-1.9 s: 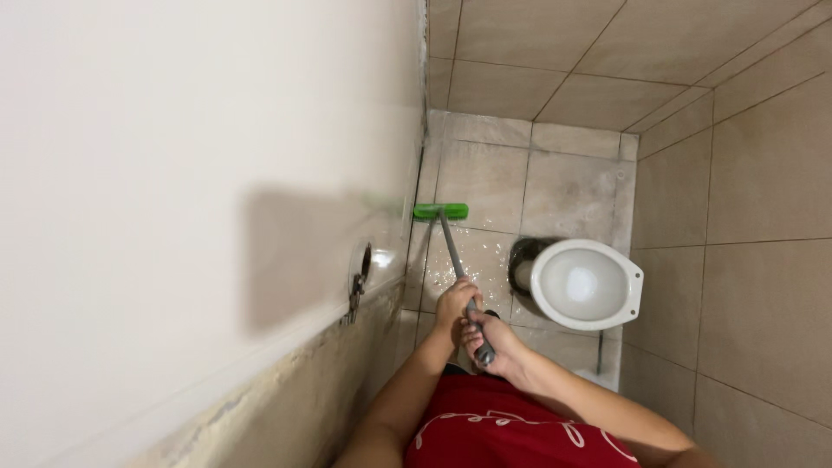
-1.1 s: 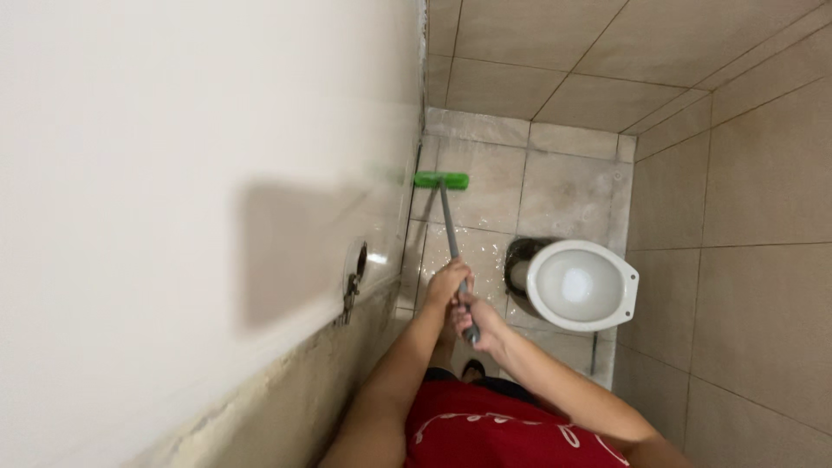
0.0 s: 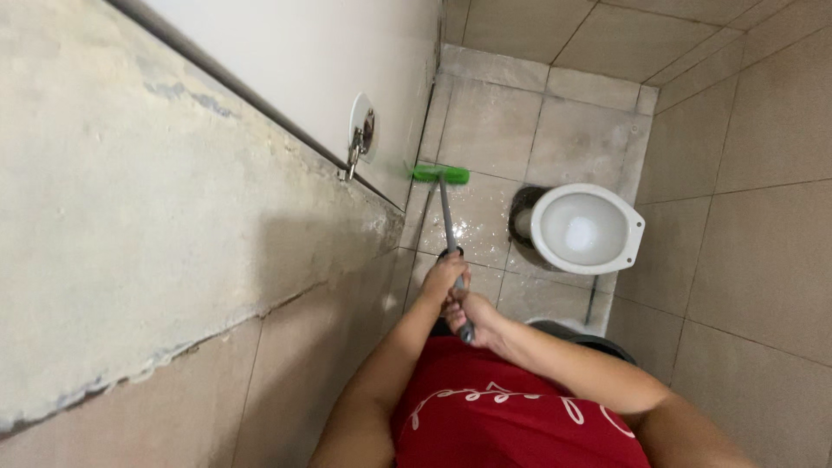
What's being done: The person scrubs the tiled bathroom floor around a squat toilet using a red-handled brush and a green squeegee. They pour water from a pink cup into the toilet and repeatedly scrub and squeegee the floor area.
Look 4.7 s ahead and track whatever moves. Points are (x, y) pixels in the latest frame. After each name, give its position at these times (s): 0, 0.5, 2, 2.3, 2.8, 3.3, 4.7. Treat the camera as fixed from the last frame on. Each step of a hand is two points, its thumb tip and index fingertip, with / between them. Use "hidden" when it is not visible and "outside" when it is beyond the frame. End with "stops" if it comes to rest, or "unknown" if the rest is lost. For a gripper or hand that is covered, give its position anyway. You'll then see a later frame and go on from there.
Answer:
green floor brush with gray handle: (447, 221) (449, 228) (447, 259) (453, 203) (448, 239) (440, 281) (429, 310)
left hand: (465, 270)/(467, 271) (467, 279)/(467, 279) (474, 303)/(469, 306) (472, 261)/(471, 265) (465, 288)/(466, 288) (462, 334)/(466, 334) (449, 364)/(448, 365)
right hand: (452, 293)/(452, 301) (454, 300)/(456, 308) (458, 320)/(463, 330) (454, 279)/(453, 290) (452, 304)/(454, 314) (451, 350)/(454, 360) (437, 381)/(432, 394)

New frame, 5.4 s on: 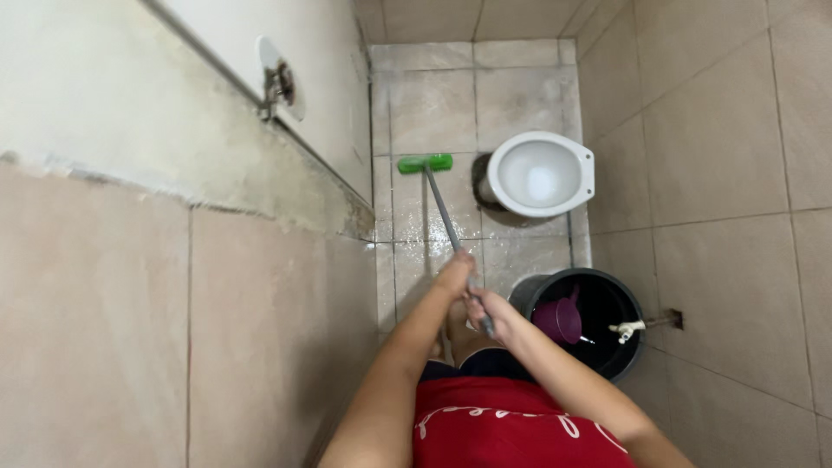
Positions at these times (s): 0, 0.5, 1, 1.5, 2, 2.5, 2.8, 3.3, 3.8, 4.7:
green floor brush with gray handle: (442, 211) (482, 215) (481, 127) (487, 0) (490, 20) (494, 14) (506, 45) (504, 40) (519, 4) outside
left hand: (473, 278)/(475, 272) (508, 273)/(511, 268) (506, 179)/(503, 180) (503, 50)/(501, 51) (517, 80)/(512, 90) (517, 81)/(519, 85) (533, 107)/(525, 115) (519, 112)/(515, 109) (523, 69)/(529, 64) outside
right hand: (470, 291)/(468, 301) (507, 278)/(508, 285) (502, 193)/(496, 196) (492, 57)/(489, 57) (525, 97)/(527, 101) (527, 85)/(529, 91) (538, 121)/(536, 114) (512, 122)/(513, 124) (510, 74)/(512, 70) outside

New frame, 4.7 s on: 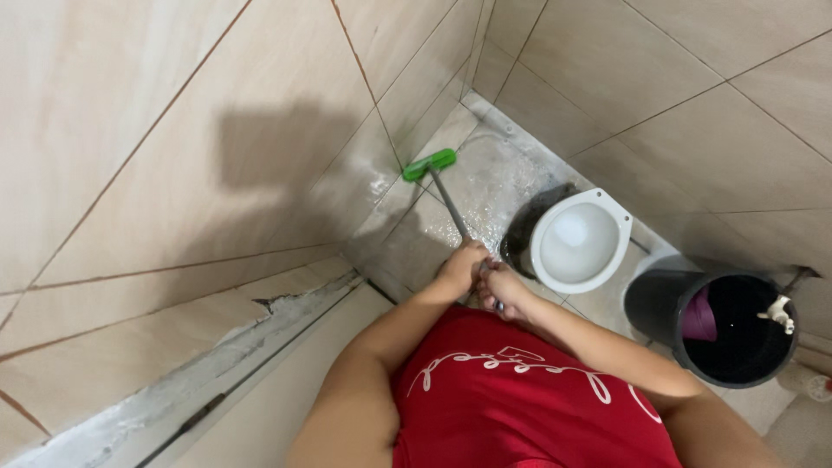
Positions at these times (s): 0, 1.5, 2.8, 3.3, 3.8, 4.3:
green floor brush with gray handle: (450, 204) (473, 159) (494, 129) (456, 97) (456, 107) (441, 108)
left hand: (488, 261)/(491, 261) (473, 216)/(471, 216) (468, 163)/(475, 157) (433, 147)/(440, 129) (403, 157)/(438, 146) (427, 139)/(429, 135)
right hand: (483, 269)/(481, 269) (461, 224)/(462, 224) (441, 164)/(443, 163) (402, 138)/(419, 137) (413, 163)/(411, 164) (395, 147)/(421, 142)

